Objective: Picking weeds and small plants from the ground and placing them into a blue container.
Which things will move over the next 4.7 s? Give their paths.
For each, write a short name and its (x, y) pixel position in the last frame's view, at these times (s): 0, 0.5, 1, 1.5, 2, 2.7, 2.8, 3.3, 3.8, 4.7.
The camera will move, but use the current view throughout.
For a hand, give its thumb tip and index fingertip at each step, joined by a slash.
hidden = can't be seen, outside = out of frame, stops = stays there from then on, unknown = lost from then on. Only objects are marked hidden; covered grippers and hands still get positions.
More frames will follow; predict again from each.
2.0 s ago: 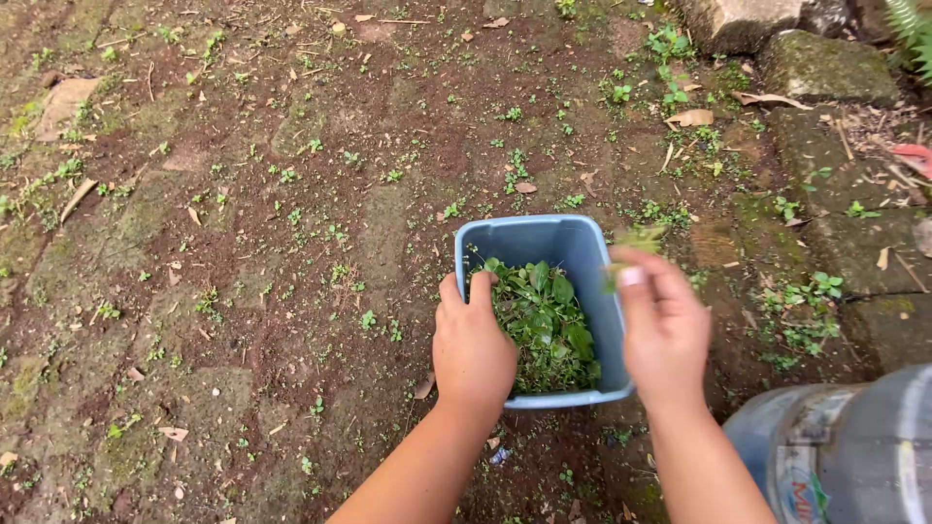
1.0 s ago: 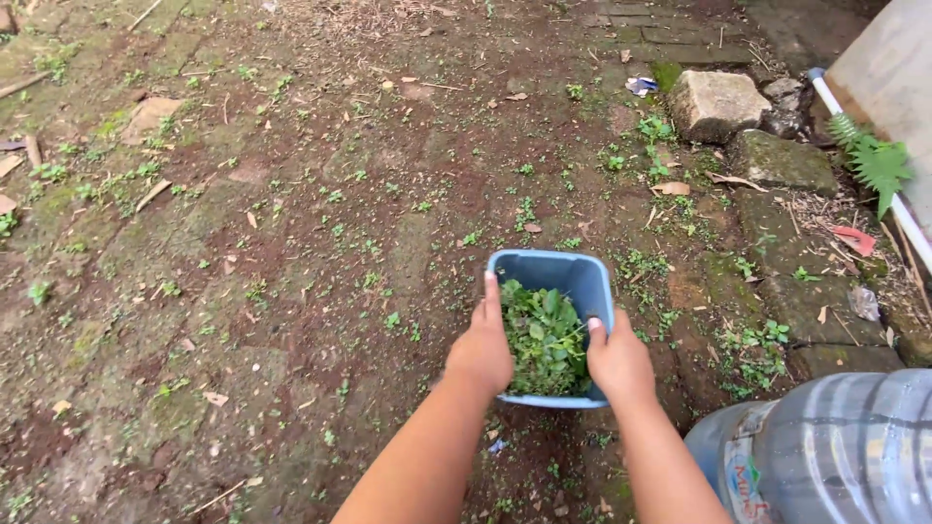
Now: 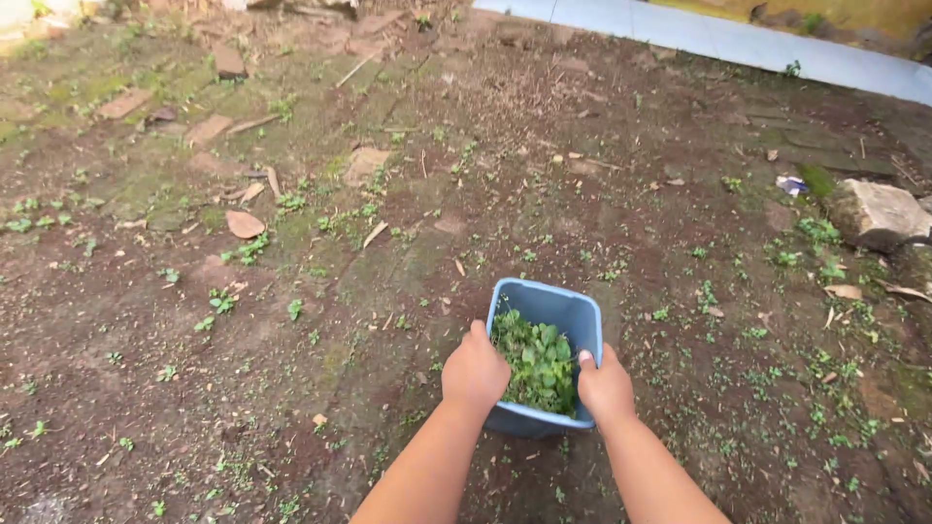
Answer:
blue plastic container: (542, 357) (528, 343) (535, 348) (538, 345) (534, 351) stops
left hand: (490, 351)/(480, 338) (477, 335)/(466, 313) (481, 332)/(473, 312) (484, 333)/(474, 309) (484, 339)/(473, 316) (478, 334)/(470, 313) stops
right hand: (584, 355)/(592, 343) (614, 376)/(608, 375) (608, 413)/(608, 393) (611, 386)/(612, 377) (639, 341)/(641, 331) (626, 426)/(627, 422) (632, 426)/(636, 423) (618, 434)/(627, 417) (639, 367)/(640, 357) (631, 358)/(632, 357)

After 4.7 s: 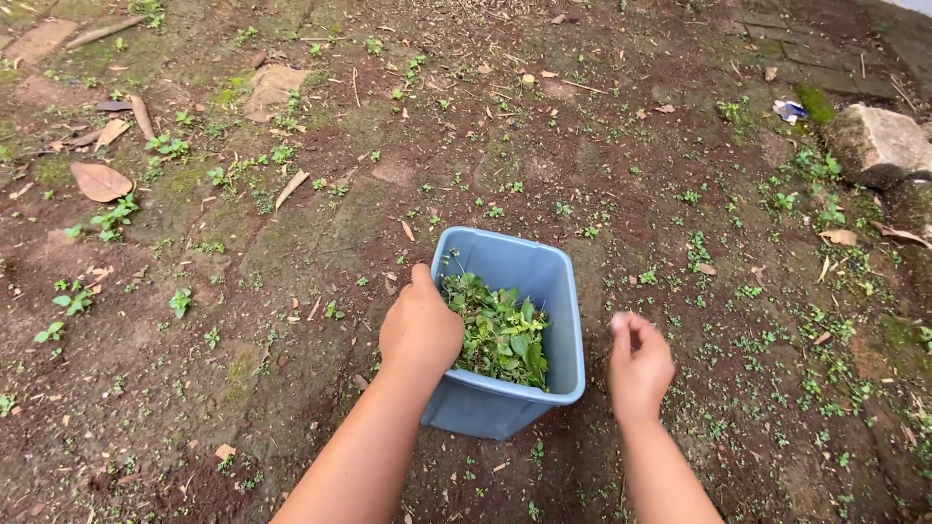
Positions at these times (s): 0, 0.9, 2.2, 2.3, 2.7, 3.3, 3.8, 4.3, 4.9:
blue plastic container: (504, 329) (515, 320) (416, 264) (416, 266) (420, 265) (444, 225) (484, 212) (477, 257) (461, 256)
left hand: (437, 315)/(424, 285) (454, 317)/(442, 291) (369, 264)/(347, 252) (371, 265)/(351, 256) (370, 247)/(358, 252) (394, 203)/(376, 206) (430, 177)/(409, 189) (431, 236)/(427, 240) (418, 232)/(401, 231)
right hand: (615, 319)/(615, 316) (540, 311)/(531, 282) (484, 267)/(472, 248) (487, 268)/(477, 249) (483, 282)/(492, 241) (506, 232)/(510, 197) (545, 223)/(543, 184) (536, 267)/(535, 236) (522, 281)/(517, 255)

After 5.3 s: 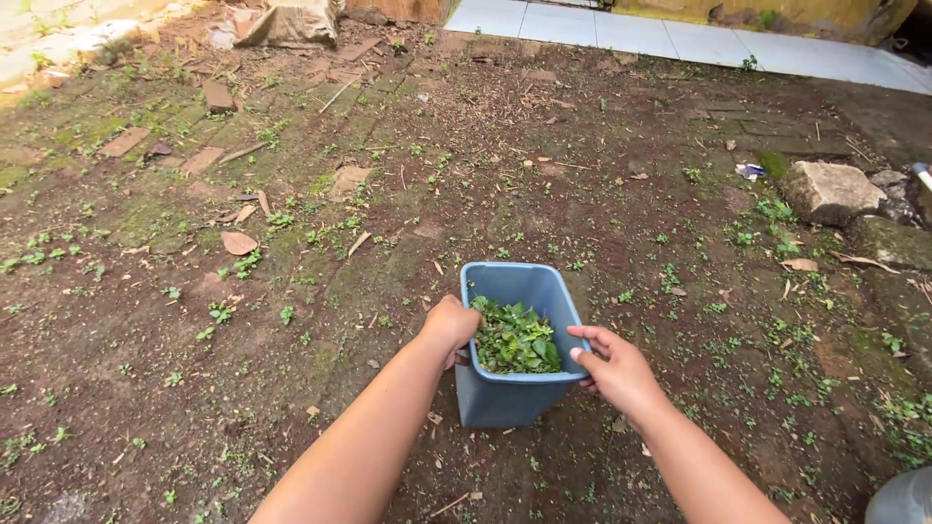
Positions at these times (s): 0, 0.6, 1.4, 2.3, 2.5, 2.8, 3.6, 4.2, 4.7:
blue plastic container: (518, 339) (548, 342) (556, 324) (571, 312) (572, 314) (570, 313) (558, 326) (560, 324) (552, 334)
small green weed sprig: hidden hidden hidden (715, 329) (715, 329) (715, 329) (715, 329) (712, 355) (626, 288)
left hand: (478, 321)/(469, 310) (509, 327)/(505, 329) (531, 331)/(521, 344) (549, 321)/(533, 310) (552, 322)/(537, 311) (549, 324)/(536, 313) (535, 333)/(522, 324) (535, 333)/(522, 323) (525, 343)/(512, 334)
right hand: (575, 354)/(569, 335) (619, 348)/(610, 330) (704, 391)/(709, 371) (675, 369)/(686, 360) (667, 354)/(680, 347) (675, 349)/(678, 351) (676, 351)/(682, 346) (715, 370)/(720, 366) (613, 316)/(613, 290)

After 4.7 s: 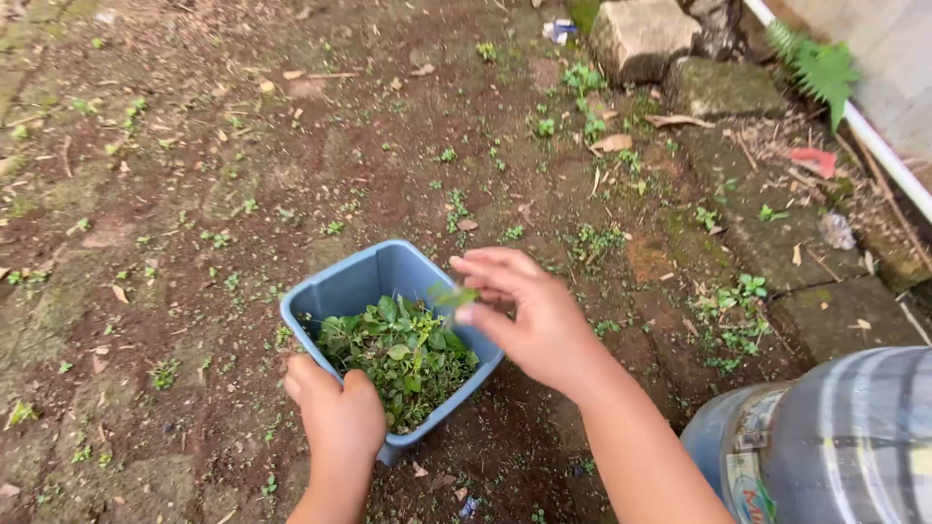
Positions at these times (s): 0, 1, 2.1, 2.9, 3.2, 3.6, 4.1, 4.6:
blue plastic container: (390, 342) (269, 325) (96, 217) (40, 164) (64, 182) (94, 189) (127, 210) outside
left hand: (348, 377)/(322, 368) (193, 366)/(169, 348) (42, 249)/(41, 267) (12, 210)/outside (39, 226)/(12, 239) (80, 243)/(79, 260) (81, 240)/(55, 254) outside
right hand: (461, 316)/(452, 266) (293, 284)/(269, 255) (164, 194)/(131, 178) (126, 150)/(83, 150) (134, 160)/(93, 164) (147, 160)/(118, 163) (172, 179)/(153, 178) (128, 141)/(117, 141)

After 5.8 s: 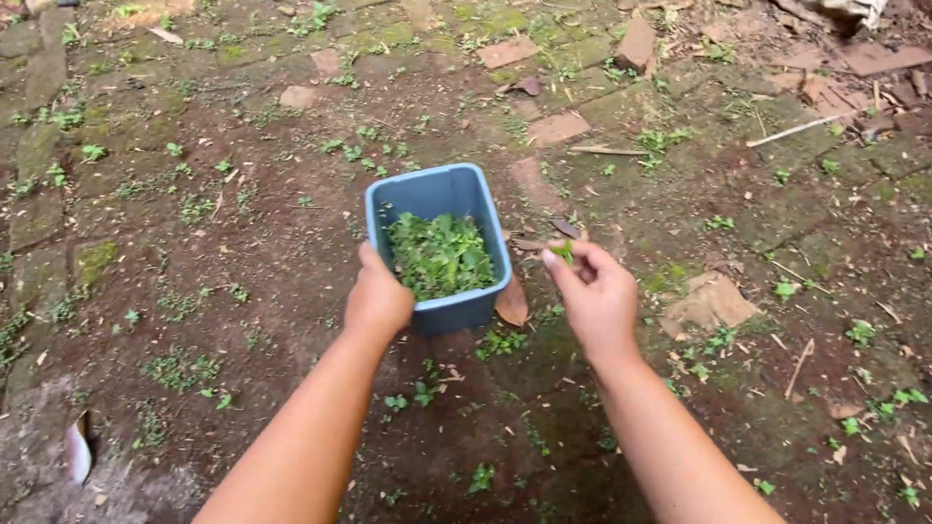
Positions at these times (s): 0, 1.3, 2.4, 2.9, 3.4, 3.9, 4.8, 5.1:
blue plastic container: (437, 245) (439, 272) (438, 271) (437, 269) (429, 269) stops
small-leaved weed clump: (499, 344) (486, 379) (475, 380) (478, 384) hidden hidden hidden hidden
leafy green weed: hidden (533, 342) (533, 342) (533, 342) (533, 342) (575, 336) hidden hidden
left hand: (392, 284)/(360, 244) (395, 312)/(360, 261) (394, 315)/(358, 260) (397, 316)/(357, 260) (392, 310)/(353, 265) (382, 303)/(358, 283) stops
right hand: (547, 260)/(552, 251) (498, 385)/(497, 365) (465, 391)/(475, 363) (482, 391)/(478, 384) (495, 243)/(499, 225) (566, 352)/(573, 322) (562, 308)/(569, 292) (554, 354)/(562, 347)

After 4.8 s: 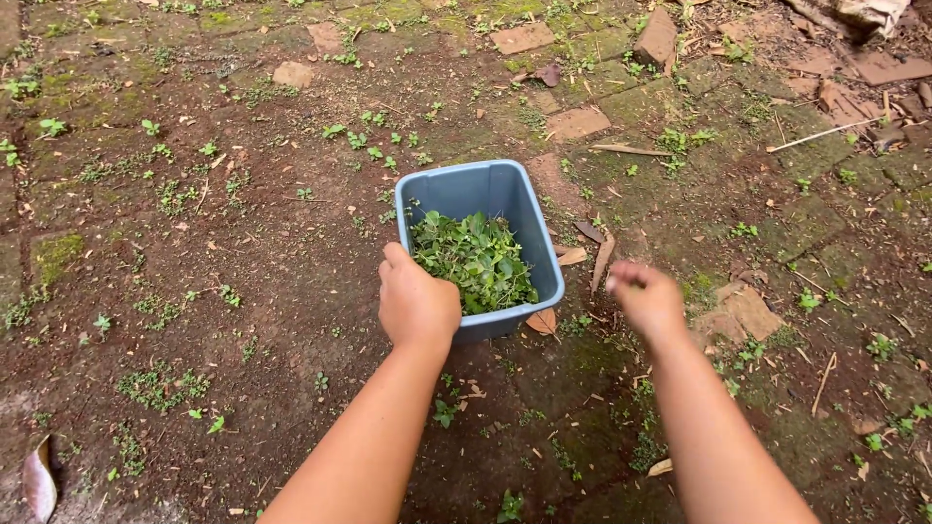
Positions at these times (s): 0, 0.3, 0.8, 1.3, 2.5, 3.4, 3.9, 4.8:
blue plastic container: (478, 247) (481, 251) (479, 250) (493, 245) (482, 245) (479, 250) (484, 256) (454, 256)
dark green weed: (510, 507) (510, 507) (510, 507) (510, 507) (510, 507) (510, 507) (518, 439) hidden
left hand: (432, 282)/(404, 260) (432, 290)/(408, 266) (439, 288)/(409, 258) (452, 280)/(417, 250) (444, 281)/(403, 247) (436, 284)/(402, 250) (442, 289)/(410, 257) (412, 298)/(376, 264)
right hand: (604, 284)/(609, 267) (585, 331)/(591, 323) (540, 259)/(545, 226) (465, 408)/(462, 395) (484, 341)/(486, 336) (519, 511)/(497, 480) (534, 437)/(527, 432) (666, 389)/(675, 370)

